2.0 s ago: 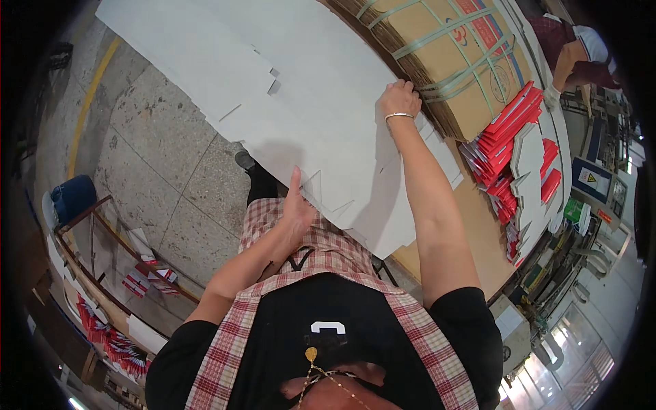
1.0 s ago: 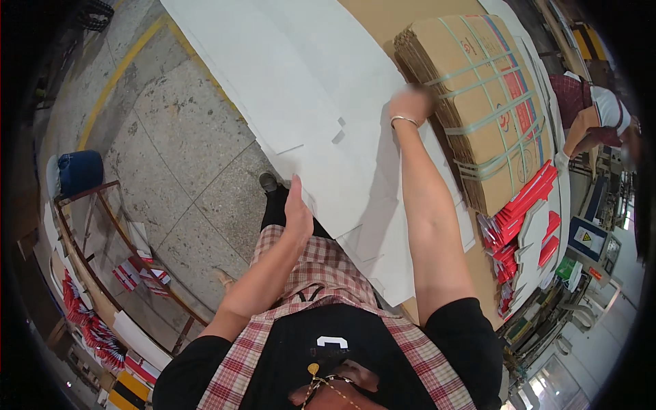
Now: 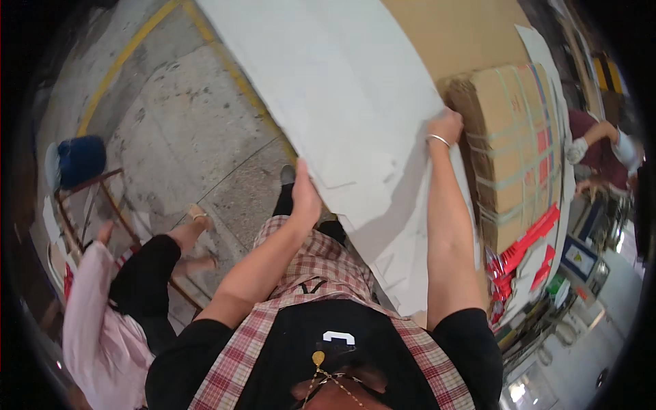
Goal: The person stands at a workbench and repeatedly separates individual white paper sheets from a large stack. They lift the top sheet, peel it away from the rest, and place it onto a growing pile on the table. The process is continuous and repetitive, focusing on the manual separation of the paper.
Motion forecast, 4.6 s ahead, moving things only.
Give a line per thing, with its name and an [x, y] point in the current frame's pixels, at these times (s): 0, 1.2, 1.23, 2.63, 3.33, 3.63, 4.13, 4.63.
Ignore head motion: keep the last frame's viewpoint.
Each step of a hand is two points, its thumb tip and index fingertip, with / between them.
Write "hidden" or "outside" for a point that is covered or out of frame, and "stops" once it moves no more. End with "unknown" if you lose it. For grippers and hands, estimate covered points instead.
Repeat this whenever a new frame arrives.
stack of white die-cut paper sheets: [364, 133] [303, 72] [303, 72] [304, 76] [311, 94] [309, 95] [316, 98] [315, 100]
left hand: [304, 161]/[322, 155] [241, 45]/[222, 51] [242, 53]/[225, 53] [279, 69]/[286, 52] [276, 80]/[286, 56] [275, 82]/[293, 55] stops
right hand: [441, 119]/[444, 111] [334, 18]/[334, 17] [344, 26]/[345, 25] [344, 80]/[358, 79] [347, 83]/[357, 87] [347, 83]/[360, 86] [352, 92]/[361, 97] [350, 90]/[358, 95]

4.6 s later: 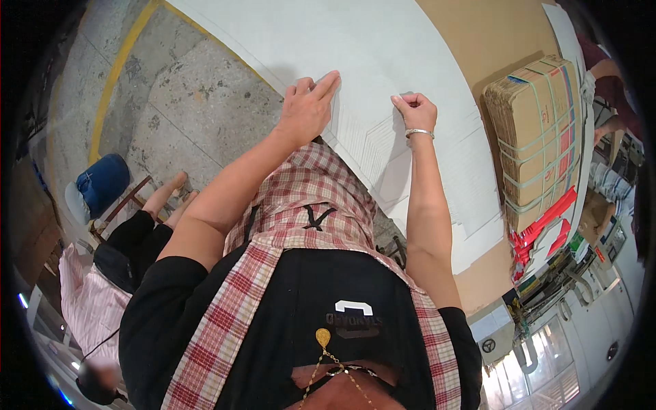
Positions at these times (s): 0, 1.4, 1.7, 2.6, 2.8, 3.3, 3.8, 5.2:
stack of white die-cut paper sheets: [369, 123] [361, 116] [369, 123] [375, 132] [376, 131] [388, 140] [397, 166] [400, 155]
left hand: [322, 106]/[336, 79] [313, 117]/[307, 110] [330, 139]/[332, 113] [333, 126]/[346, 99] [333, 130]/[349, 102] [356, 132]/[361, 113] [355, 159]/[356, 147] [318, 108]/[320, 97]
right hand: [393, 98]/[401, 101] [388, 84]/[390, 67] [399, 103]/[405, 90] [399, 116]/[412, 122] [398, 119]/[413, 123] [412, 128]/[417, 129] [430, 159]/[436, 148] [397, 198]/[422, 193]

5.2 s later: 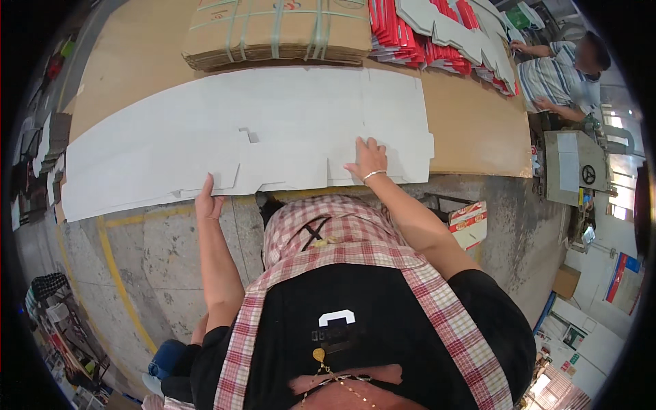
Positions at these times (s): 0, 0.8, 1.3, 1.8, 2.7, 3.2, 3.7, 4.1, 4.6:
stack of white die-cut paper sheets: [287, 133] [277, 136] [252, 137] [285, 136] [303, 126] [309, 133] [307, 127] [301, 132] [289, 133]
white die-cut sheet with red print: [241, 154] [243, 154] [305, 112] [238, 125] [228, 118] [281, 95] [225, 124] [230, 148] [228, 143]
left hand: [209, 174]/[210, 168] [212, 177]/[217, 167] [261, 172]/[256, 138] [245, 166]/[237, 139] [248, 161]/[240, 139] [252, 159]/[240, 122] [234, 161]/[224, 137] [218, 160]/[219, 160] [220, 158]/[222, 155]
right hand: [348, 166]/[360, 139] [357, 168]/[369, 141] [360, 170]/[371, 143] [369, 169]/[380, 141] [379, 168]/[389, 141] [384, 169]/[394, 141] [387, 168]/[397, 142] [390, 168]/[400, 140] [396, 163]/[407, 137]

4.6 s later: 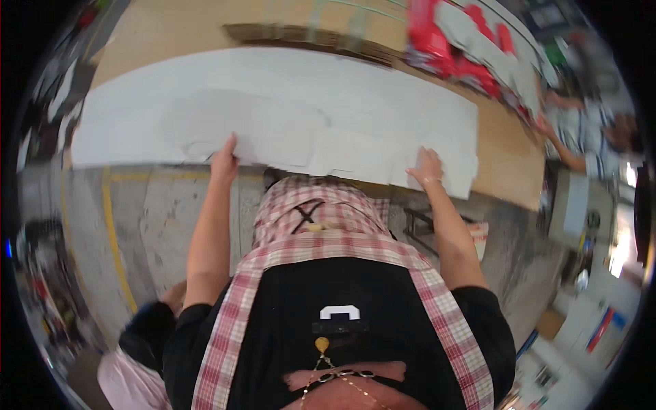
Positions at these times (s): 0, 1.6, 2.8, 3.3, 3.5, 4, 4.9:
stack of white die-cut paper sheets: [308, 123] [254, 122] [257, 125] [278, 128] [279, 129] [283, 128] [301, 129]
left hand: [235, 137]/[238, 134] [221, 134]/[202, 119] [225, 136]/[210, 119] [250, 141]/[234, 120] [251, 141]/[236, 121] [254, 140]/[240, 121] [276, 148]/[264, 125]
right hand: [408, 170]/[422, 146] [249, 93]/[261, 88] [252, 98]/[268, 93] [277, 104]/[288, 94] [279, 104]/[290, 94] [284, 103]/[293, 93] [307, 109]/[315, 101]

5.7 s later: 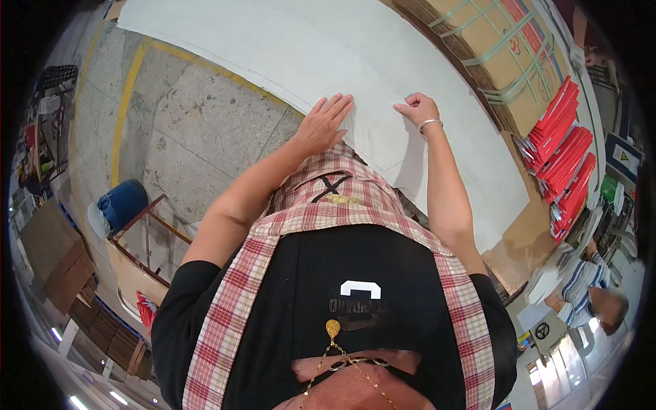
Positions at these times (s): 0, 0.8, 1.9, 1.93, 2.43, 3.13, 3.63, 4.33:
stack of white die-cut paper sheets: [377, 121] [378, 120] [389, 128] [389, 128] [394, 132] [397, 132] [392, 132] [402, 140]
left hand: [344, 130]/[352, 102] [348, 129]/[355, 102] [358, 140]/[370, 114] [358, 140]/[370, 114] [362, 144]/[374, 120] [361, 142]/[375, 118] [358, 143]/[372, 120] [362, 148]/[367, 129]
right hand: [396, 107]/[408, 105] [398, 106]/[409, 106] [409, 120]/[422, 119] [410, 121]/[423, 120] [412, 123]/[424, 122] [423, 129]/[430, 134] [413, 122]/[421, 125] [443, 148]/[450, 150]

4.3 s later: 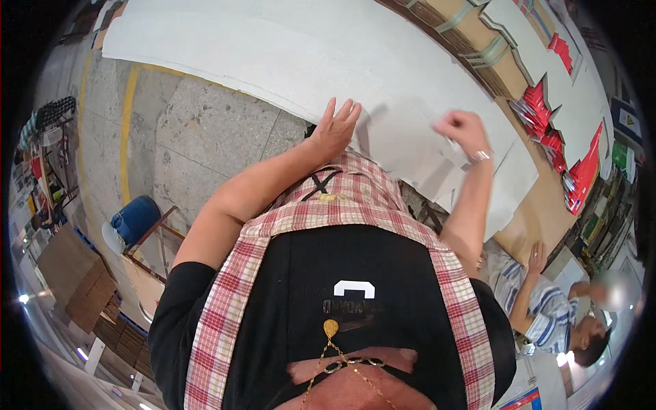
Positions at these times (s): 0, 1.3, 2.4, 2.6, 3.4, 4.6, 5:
stack of white die-cut paper sheets: [390, 123] [386, 122] [397, 131] [395, 130] [386, 128] [401, 132] [400, 131]
white die-cut paper sheet: hidden hidden hidden [394, 130] [386, 128] [480, 204] [499, 189]
left hand: [348, 137]/[351, 116] [369, 110]/[362, 113] [375, 110]/[369, 110] [376, 111]/[369, 113] [354, 129]/[358, 109] [384, 121]/[374, 123] [382, 120]/[373, 122]
right hand: [436, 126]/[444, 128] [407, 109]/[414, 108] [427, 125]/[438, 126] [420, 120]/[431, 117] [411, 110]/[421, 110] [502, 182]/[506, 179] [421, 121]/[430, 118]

